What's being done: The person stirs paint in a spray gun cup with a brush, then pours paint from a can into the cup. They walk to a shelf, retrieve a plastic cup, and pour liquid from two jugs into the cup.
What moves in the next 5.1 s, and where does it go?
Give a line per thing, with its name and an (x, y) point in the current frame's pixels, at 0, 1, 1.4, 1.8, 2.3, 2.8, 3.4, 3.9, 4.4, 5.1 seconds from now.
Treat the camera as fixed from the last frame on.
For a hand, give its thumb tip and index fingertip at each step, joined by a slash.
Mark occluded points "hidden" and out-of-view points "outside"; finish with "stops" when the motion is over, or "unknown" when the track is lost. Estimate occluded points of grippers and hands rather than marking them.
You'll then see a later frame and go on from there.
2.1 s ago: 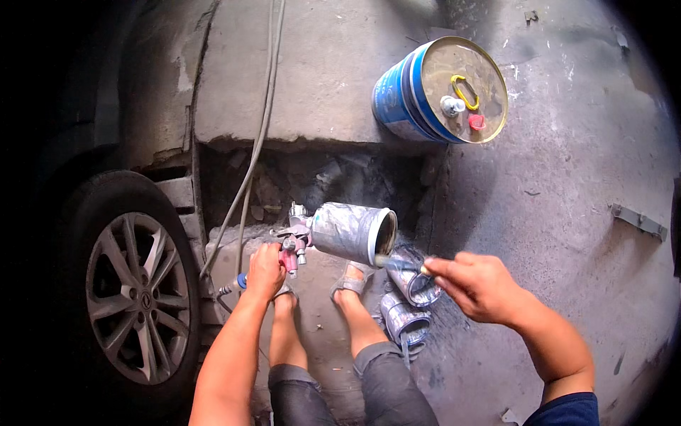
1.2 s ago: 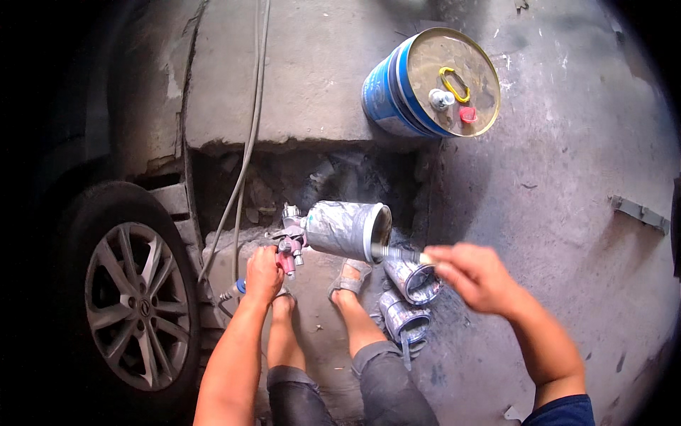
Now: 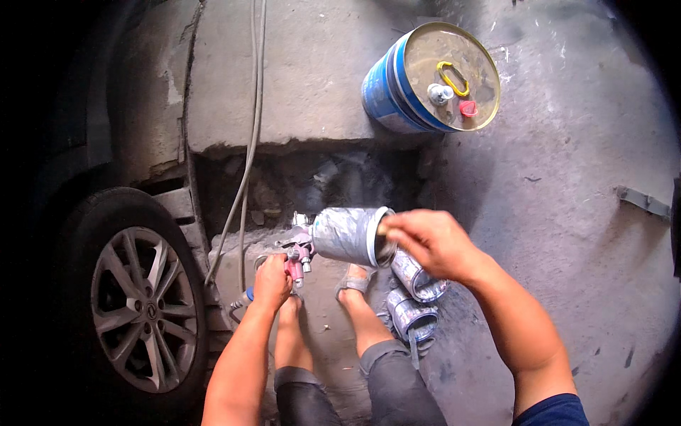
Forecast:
paint spray gun with metal cup: (325, 236) (321, 233) (330, 238) (327, 242) (331, 247) (320, 238) (312, 228) (310, 232) (313, 233) (317, 241)
wooden-handled paint brush: (385, 229) (422, 234) (417, 204) (399, 249) (412, 223) (383, 238) (428, 228) (413, 251) (405, 265) (374, 251)
round black cup lid: hidden (308, 268) (314, 277) (316, 282) (313, 286) (305, 269) hidden hidden hidden (302, 261)
left hand: (285, 274)/(284, 258) (290, 272)/(284, 268) (301, 279)/(291, 278) (301, 284)/(291, 284) (300, 285)/(289, 283) (285, 274)/(284, 268) (277, 263)/(276, 254) (275, 262)/(273, 253) (278, 263)/(277, 255) (287, 270)/(284, 265)
right hand: (390, 236)/(387, 228) (440, 235)/(438, 229) (437, 204)/(442, 204) (414, 258)/(419, 255) (430, 230)/(430, 227) (395, 257)/(390, 244) (448, 244)/(443, 228) (437, 267)/(433, 252) (417, 278)/(418, 267) (386, 256)/(383, 244)

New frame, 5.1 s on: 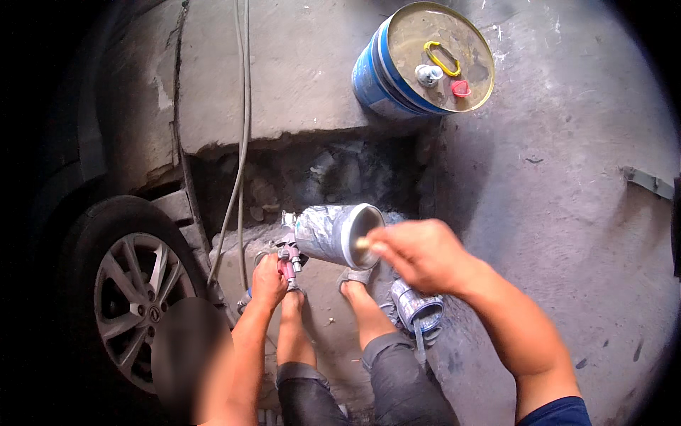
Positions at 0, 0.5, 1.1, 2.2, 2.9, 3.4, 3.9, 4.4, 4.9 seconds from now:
paint spray gun with metal cup: (313, 235) (310, 236) (319, 236) (302, 229) (286, 221) (283, 223) (296, 231) (304, 241) (305, 257)
wooden-handled paint brush: (364, 244) (394, 243) (402, 216) (397, 213) (392, 226) (414, 211) (423, 229) (423, 228) (446, 222)
round black cup lid: (298, 257) (299, 258) (309, 267) (288, 256) (280, 257) (294, 281) (305, 291) (305, 303) (305, 318)
left hand: (284, 266)/(280, 261) (286, 269)/(281, 265) (288, 273)/(287, 266) (273, 267)/(272, 261) (263, 266)/(262, 259) (278, 279)/(271, 287) (288, 284)/(280, 290) (290, 292)/(283, 296) (290, 303)/(282, 307)
right hand: (376, 249)/(373, 236) (418, 241)/(409, 247) (426, 235)/(434, 228) (431, 239)/(418, 217) (413, 242)/(411, 229) (435, 232)/(431, 224) (429, 247)/(430, 242) (445, 213)/(434, 223) (473, 209)/(460, 219)

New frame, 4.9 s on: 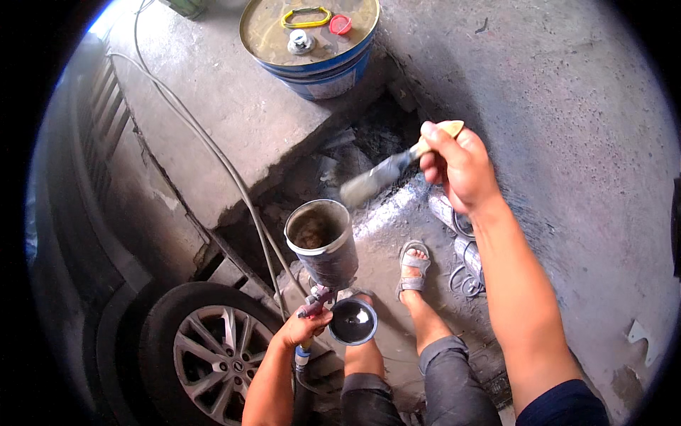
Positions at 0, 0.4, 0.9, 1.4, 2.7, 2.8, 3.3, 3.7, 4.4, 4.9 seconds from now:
paint spray gun with metal cup: (329, 264) (335, 267) (341, 259) (325, 265) (308, 256) (309, 255) (305, 277) (297, 309) (309, 211) (305, 220)
wooden-handled paint brush: (404, 161) (394, 189) (402, 179) (396, 200) (388, 253) (365, 282) (418, 217) (392, 273) (450, 253) (444, 247)
round black cup lid: (352, 322) (353, 313) (341, 295) (325, 296) (325, 289) (328, 290) (334, 296) (356, 293) (417, 258) (410, 258)
left hand: (331, 313)/(327, 319) (334, 314)/(328, 321) (328, 302)/(322, 305) (314, 305)/(311, 306) (316, 299)/(311, 301) (318, 300)/(314, 302) (320, 307)/(317, 311) (333, 316)/(329, 306) (334, 250)/(320, 243) (328, 260)/(325, 261)
right hand: (426, 126)/(421, 147) (406, 158)/(408, 168) (410, 143)/(415, 159) (411, 161)/(418, 178) (390, 264)/(401, 255) (375, 283)/(385, 273) (453, 223)/(449, 209) (381, 290)/(386, 277) (437, 261)/(440, 252) (430, 257)/(433, 251)

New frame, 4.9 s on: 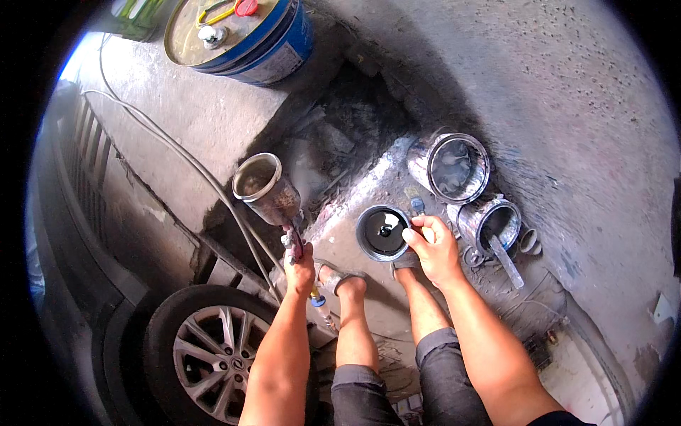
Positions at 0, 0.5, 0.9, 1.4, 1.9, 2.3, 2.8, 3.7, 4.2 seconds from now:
paint spray gun with metal cup: (280, 207) (262, 243) (291, 275) (297, 270) (296, 275) (277, 272) (239, 216) (236, 196) (250, 184)
wooden-handled paint brush: (422, 217) (408, 208) (384, 186) (377, 174) (372, 182) (369, 189) (357, 206) (345, 243) (344, 215)
round black cup lid: (384, 233) (369, 224) (342, 205) (333, 199) (328, 205) (324, 211) (314, 226) (319, 218) (325, 219)
left hand: (309, 245)/(307, 246) (301, 269)/(300, 274) (314, 312)/(305, 293) (317, 318)/(314, 315) (316, 327)/(314, 323) (312, 308)/(308, 308) (290, 249)/(290, 250) (294, 237)/(293, 238) (301, 231)/(299, 234)
right hand: (406, 231)/(411, 223) (391, 223)/(397, 213) (368, 204)/(374, 195) (360, 198)/(366, 186) unknown

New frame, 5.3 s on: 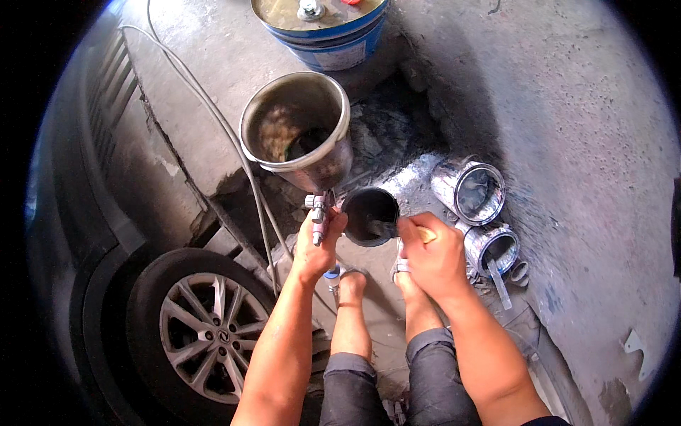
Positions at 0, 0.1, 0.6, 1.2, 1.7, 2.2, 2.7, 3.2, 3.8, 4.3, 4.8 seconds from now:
paint spray gun with metal cup: (311, 162) (312, 163) (326, 164) (318, 162) (319, 160) (320, 161) (323, 158) (314, 154) (325, 158) (310, 173) (315, 167)
wooden-handled paint brush: (400, 230) (413, 227) (416, 217) (414, 228) (413, 229) (405, 240) (396, 229) (403, 249) (383, 253) (412, 240) (396, 252)
round black cup lid: (370, 217) (370, 219) (377, 223) (373, 222) (374, 220) (374, 220) (375, 223) (371, 226) (377, 231) (371, 224) (369, 223)
right hand: (406, 220)/(407, 226) (415, 221)/(418, 227) (418, 207)/(421, 212) (412, 230)/(414, 226) (414, 225)/(416, 222) (402, 237)/(404, 231) (390, 231)/(393, 224) (401, 270)/(403, 253) (393, 274)/(385, 257) (413, 239)/(411, 236) (393, 252)/(398, 256)

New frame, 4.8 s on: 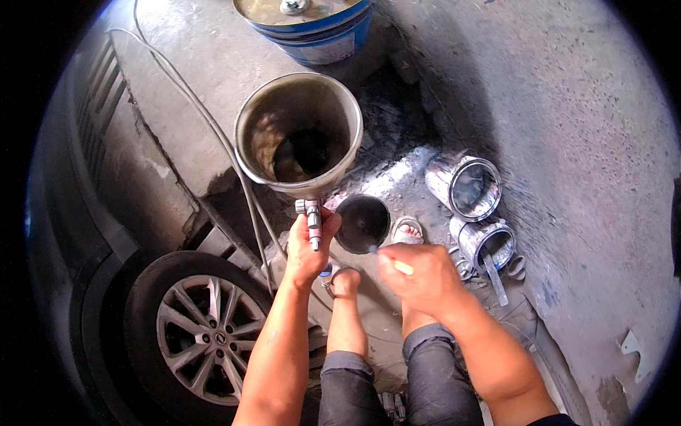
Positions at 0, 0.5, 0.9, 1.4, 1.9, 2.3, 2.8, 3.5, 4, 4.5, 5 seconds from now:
paint spray gun with metal cup: (303, 167) (279, 164) (277, 170) (275, 174) (278, 179) (274, 190) (267, 190) (269, 185) (265, 184) (243, 187) (232, 197)
wooden-handled paint brush: (387, 257) (373, 265) (369, 273) (378, 247) (360, 267) (379, 243) (364, 240) (351, 268) (358, 247) (398, 185) (395, 224)
round black cup lid: (361, 224) (351, 231) (350, 235) (350, 229) (346, 231) (341, 230) (342, 227) (340, 222) (341, 224) (319, 218) (321, 223)
left hand: (338, 220)/(332, 219) (323, 218)/(321, 221) (323, 224)/(320, 226) (322, 224)/(319, 224) (319, 227)/(316, 228) (315, 229)/(310, 231) (316, 229)/(311, 229) (316, 225)/(310, 226) (313, 224)/(308, 224) (292, 223)/(290, 227) (290, 228)/(288, 232)
right hand: (385, 258)/(390, 260) (390, 286)/(378, 274) (388, 297)/(374, 285) (368, 252)/(364, 246) (361, 274)/(358, 258) (379, 247)/(382, 240) (370, 253)/(365, 239) (352, 269)/(353, 258) (359, 255)/(358, 244) (419, 183)/(410, 183) (383, 220)/(378, 211)

